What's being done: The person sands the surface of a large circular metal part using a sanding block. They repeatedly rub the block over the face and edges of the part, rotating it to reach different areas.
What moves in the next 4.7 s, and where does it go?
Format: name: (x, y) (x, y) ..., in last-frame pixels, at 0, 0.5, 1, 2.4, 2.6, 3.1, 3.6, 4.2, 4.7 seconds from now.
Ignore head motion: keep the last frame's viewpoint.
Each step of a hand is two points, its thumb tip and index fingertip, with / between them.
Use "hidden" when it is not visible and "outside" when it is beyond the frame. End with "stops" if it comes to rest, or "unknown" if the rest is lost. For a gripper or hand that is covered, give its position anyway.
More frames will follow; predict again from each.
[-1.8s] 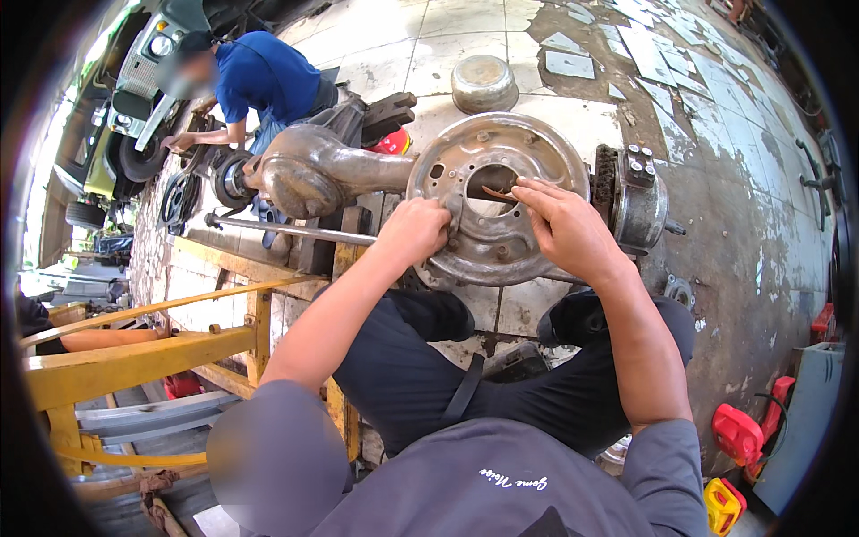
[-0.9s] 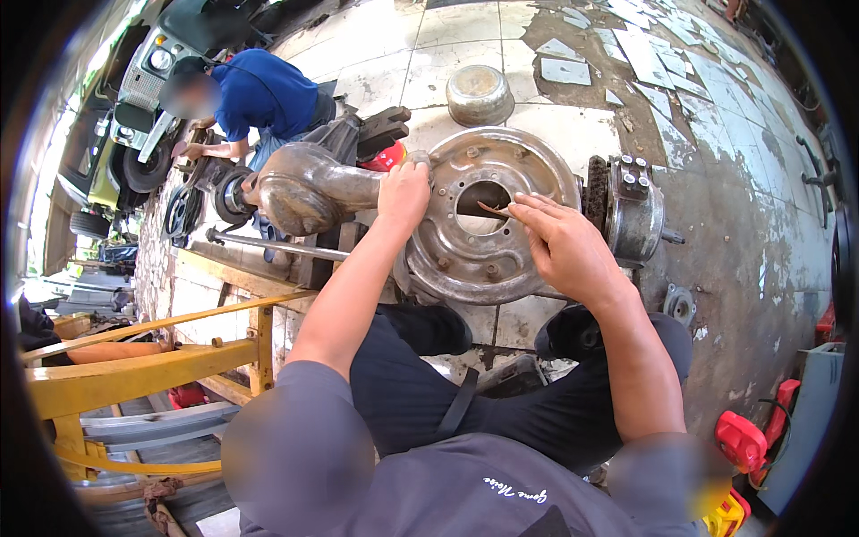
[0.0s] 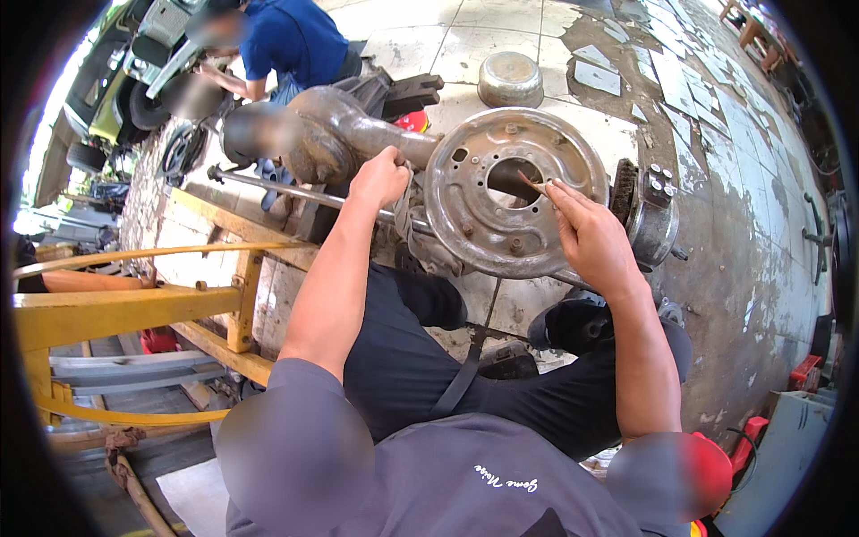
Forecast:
gray-brown sandpaper piece: (533, 184) (506, 173) (502, 137) (503, 140) stops
gray-brown sandpaper piece: (403, 215) (428, 209) hidden hidden hidden hidden hidden hidden hidden
left hand: (402, 167)/(401, 160) (422, 183)/(428, 180) (433, 183)/(440, 182) (442, 185)/(446, 183) (443, 184)/(449, 185) (443, 187)/(450, 185) (447, 186)/(453, 185) (442, 183)/(447, 182) (440, 188)/(444, 186)
right hand: (565, 218)/(552, 189) (524, 205)/(509, 173) (468, 166)/(492, 137) (468, 168)/(489, 136) (468, 169)/(490, 137) stops

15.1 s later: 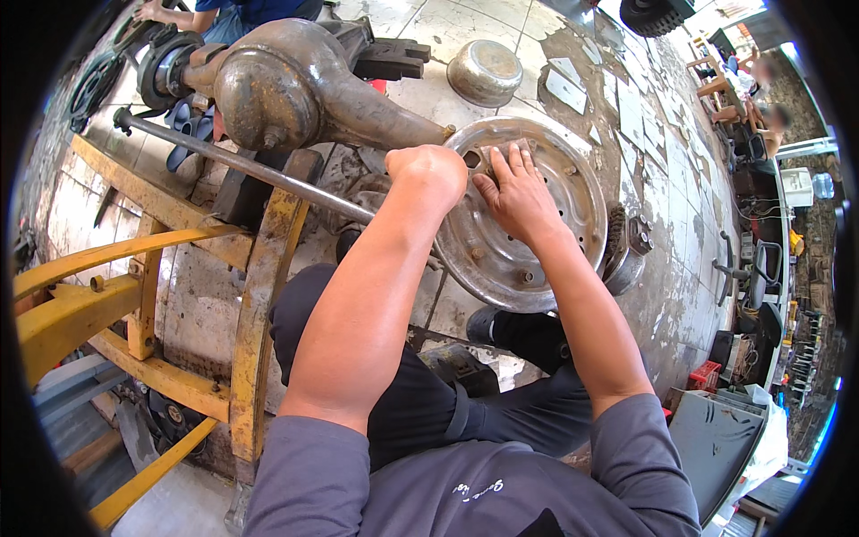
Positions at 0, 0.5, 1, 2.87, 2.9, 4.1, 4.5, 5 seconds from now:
gray-brown sandpaper piece: (507, 153) (505, 153) (505, 148) (511, 149) (511, 150) hidden (509, 148) (483, 149)

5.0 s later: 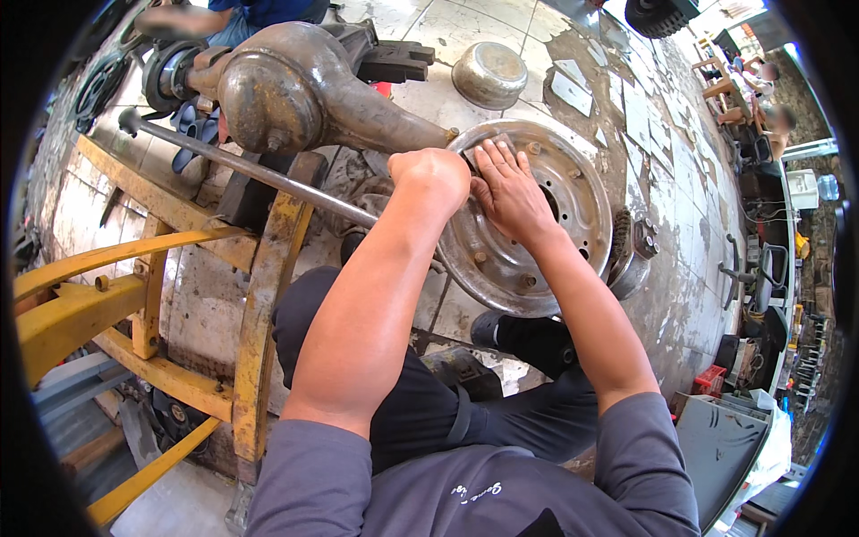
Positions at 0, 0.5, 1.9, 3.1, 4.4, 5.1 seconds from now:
right hand: (471, 183)/(480, 149) (472, 168)/(490, 133) (467, 172)/(487, 134) (469, 165)/(503, 131) (473, 164)/(506, 143) unknown

